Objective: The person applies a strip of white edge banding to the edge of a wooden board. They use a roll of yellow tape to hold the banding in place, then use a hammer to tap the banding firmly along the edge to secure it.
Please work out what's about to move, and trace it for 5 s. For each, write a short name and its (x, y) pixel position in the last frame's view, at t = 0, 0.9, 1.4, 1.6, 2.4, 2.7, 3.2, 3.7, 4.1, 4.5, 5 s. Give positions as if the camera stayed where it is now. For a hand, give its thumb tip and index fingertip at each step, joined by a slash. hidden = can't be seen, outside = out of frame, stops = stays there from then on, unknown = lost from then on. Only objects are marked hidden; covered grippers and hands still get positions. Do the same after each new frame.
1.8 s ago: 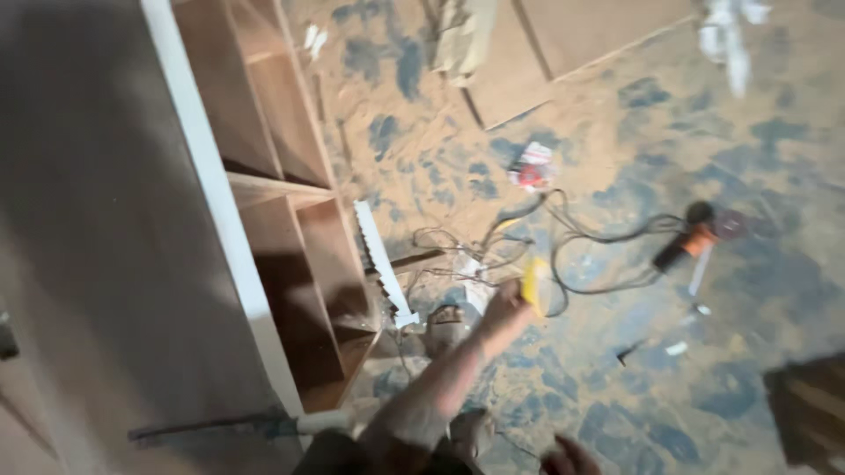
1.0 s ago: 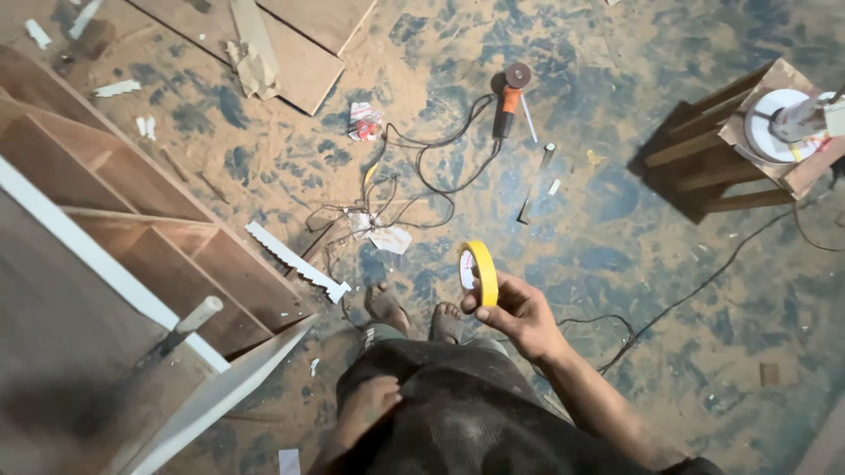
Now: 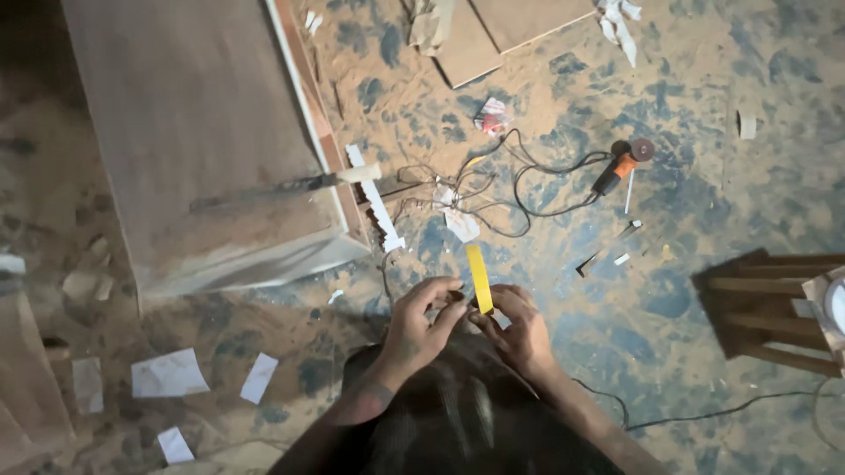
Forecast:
yellow tape roll: (479, 280) (441, 266) (472, 240) (458, 235) (372, 213) (372, 212) (375, 202) (366, 200) (365, 202) (408, 225) (374, 224)
left hand: (464, 308)/(462, 290) (409, 288)/(413, 288) (444, 273)/(441, 272) (403, 274)/(389, 269) (348, 252)/(319, 203) (346, 242)/(325, 211) (340, 228)/(325, 210) (341, 219)/(324, 211) (341, 218)/(328, 211) (340, 214)/(327, 210) (352, 251)/(333, 217)
right hand: (475, 317)/(481, 301) (430, 308)/(432, 289) (468, 273)/(475, 258) (451, 264)/(456, 248) (365, 239)/(362, 229) (366, 238)/(364, 230) (363, 222)/(378, 217) (352, 220)/(366, 214) (359, 216)/(370, 215) (410, 225)/(415, 230) (372, 253)/(370, 241)

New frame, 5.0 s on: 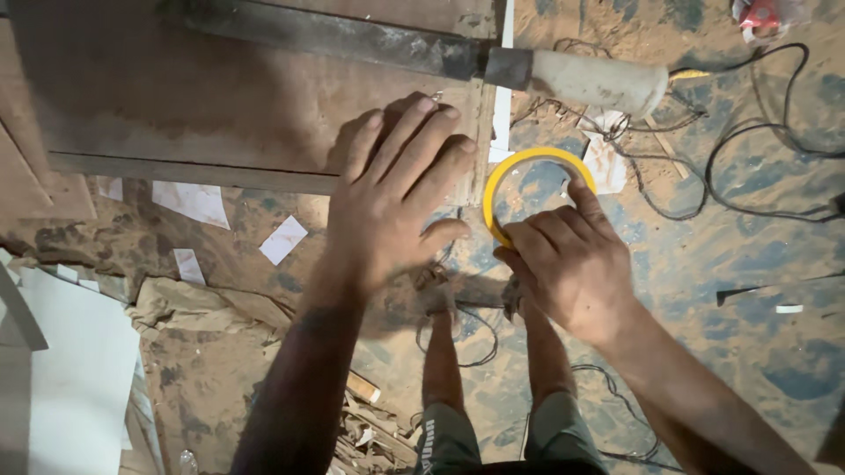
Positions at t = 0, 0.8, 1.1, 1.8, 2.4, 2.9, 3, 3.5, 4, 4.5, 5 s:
yellow tape roll: (539, 198) (556, 182) (554, 143) (575, 225) (561, 389) (567, 381) (563, 382) (559, 367) (565, 364) (547, 351) (544, 265)
left hand: (469, 233)/(464, 152) (488, 204)/(474, 138) (493, 194)/(465, 148) (511, 162)/(471, 140) (484, 175)/(473, 165) (476, 176)/(476, 162) (478, 173)/(474, 161) (484, 172)/(470, 168) (485, 173)/(468, 169) (469, 179)/(471, 167) (466, 176)/(468, 167)
right hand: (506, 252)/(514, 231) (499, 229)/(520, 213) (511, 182)/(537, 170) (582, 235)/(584, 251) (558, 388)/(567, 396) (558, 382)/(569, 384) (554, 383)/(566, 387) (559, 371)/(567, 377) (564, 368)/(574, 381) (552, 357)/(557, 362) (539, 272)/(533, 273)

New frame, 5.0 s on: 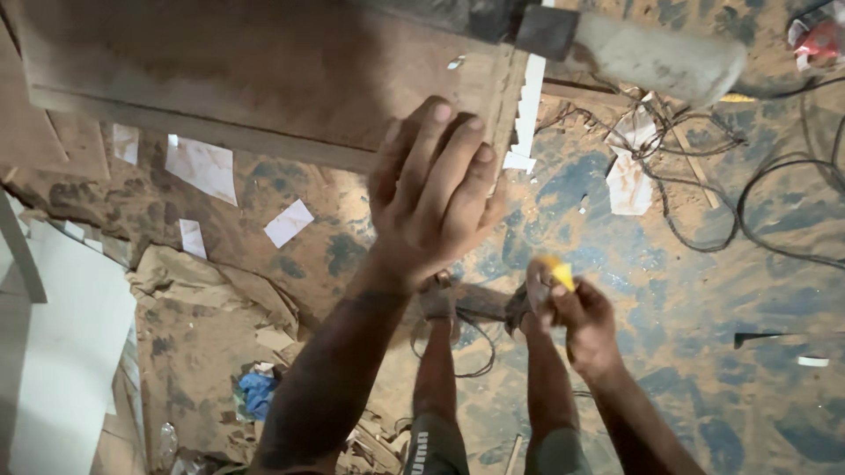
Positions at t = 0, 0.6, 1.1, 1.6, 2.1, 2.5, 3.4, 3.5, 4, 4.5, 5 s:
yellow tape roll: (557, 280) (560, 140) (556, 154) (527, 171) (511, 193) (476, 273) (471, 259) (459, 254) (376, 226) (368, 246) (483, 313)
left hand: (482, 164)/(484, 150) (494, 206)/(463, 138) (491, 189)/(467, 129) (480, 232)/(516, 122) (505, 187)/(531, 162) (475, 226)/(556, 191) (478, 236)/(575, 209) (468, 234)/(558, 204) (486, 246)/(531, 207) (524, 206)/(522, 196) (509, 204)/(510, 190)
right hand: (550, 286)/(544, 287) (510, 166)/(532, 141) (536, 172)/(525, 150) (525, 189)/(514, 162) (514, 194)/(505, 176) (482, 295)/(459, 270) (520, 196)/(481, 239) (503, 207)/(465, 245) (420, 199)/(383, 214) (407, 204)/(385, 230) (395, 241)/(366, 248)

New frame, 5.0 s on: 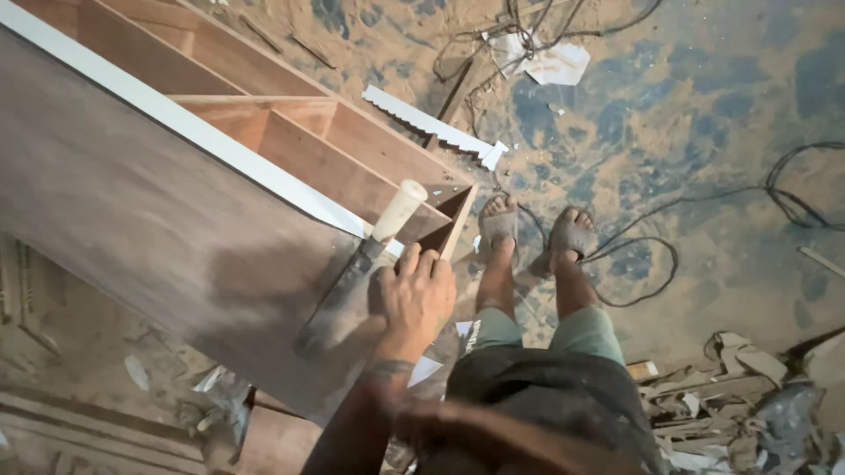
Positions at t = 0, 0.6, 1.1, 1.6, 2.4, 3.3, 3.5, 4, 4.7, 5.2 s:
yellow tape roll: (519, 298) (621, 239) (320, 309) (219, 354) hidden hidden hidden hidden hidden hidden
metal file with white handle: (359, 264) (359, 264) (359, 264) (357, 267) (458, 123) (419, 178) (414, 181) (424, 176) (440, 201) (433, 217)
left hand: (448, 269)/(440, 267) (445, 271)/(441, 257) (324, 361)/(305, 312) (220, 335)/(198, 355) (452, 253)/(437, 295) (426, 269)/(423, 308) (426, 271)/(420, 312) (426, 271)/(423, 309) (426, 279)/(420, 311) (426, 284)/(417, 316)
right hand: (463, 315)/(460, 332) (635, 222)/(625, 240) (343, 349)/(339, 328) (381, 257)/(350, 229) (483, 118)/(457, 123) (458, 184)/(432, 180) (454, 187)/(424, 179) (463, 194)/(419, 175) (476, 223)/(427, 203) (479, 233)/(459, 216)

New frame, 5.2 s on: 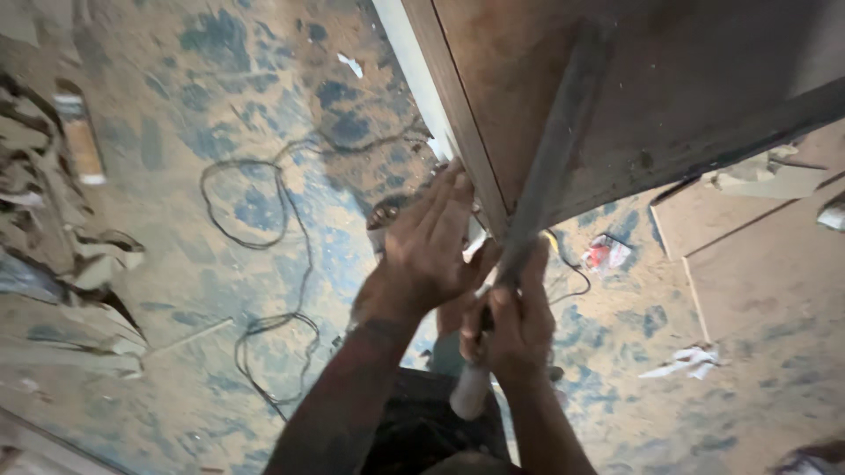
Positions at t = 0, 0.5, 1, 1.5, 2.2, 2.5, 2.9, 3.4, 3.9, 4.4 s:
metal file with white handle: (531, 218) (527, 219) (528, 290) (519, 271) (530, 255) (572, 157) (607, 262) (611, 199) (635, 181) (663, 166)
left hand: (509, 228)/(465, 171) (499, 226)/(463, 170) (503, 230)/(462, 172) (502, 225)/(461, 173) (505, 231)/(464, 178) (510, 257)/(455, 170) (538, 305)/(532, 202) (556, 287)/(519, 166) (566, 260)/(538, 126) (605, 270)/(577, 117)
right hand: (505, 293)/(518, 255) (503, 295)/(532, 239) (541, 354)/(545, 321) (520, 298)/(531, 253) (543, 289)/(552, 246) (578, 253)/(594, 195) (650, 312)/(650, 271) (682, 259)/(674, 231) (697, 255)/(696, 229) (742, 235)/(742, 208)

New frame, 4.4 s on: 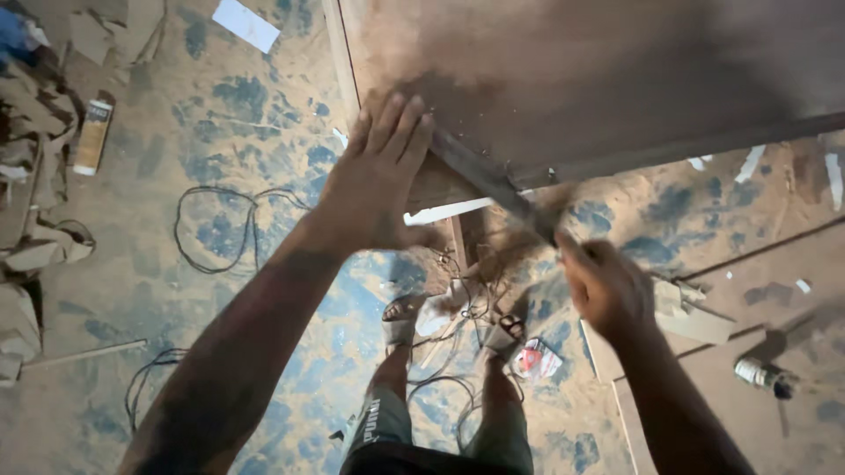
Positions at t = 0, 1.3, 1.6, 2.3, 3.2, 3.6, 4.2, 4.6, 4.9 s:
metal file with white handle: (515, 205) (600, 175) (651, 181) (703, 219) (770, 212) (774, 182) (823, 183) outside outside
left hand: (445, 253)/(426, 122) (577, 227)/(539, 106) (608, 224)/(579, 106) (670, 245)/(640, 123) (712, 234)/(704, 106) (748, 212)/(721, 89) (765, 220)/(753, 108) (776, 174)/outside (829, 201)/(792, 91)
right hand: (573, 272)/(566, 244) (668, 236)/(662, 215) (710, 233)/(699, 206) (760, 259)/(752, 229) (812, 244)/(809, 216) (828, 230)/(810, 201) outside outside outside

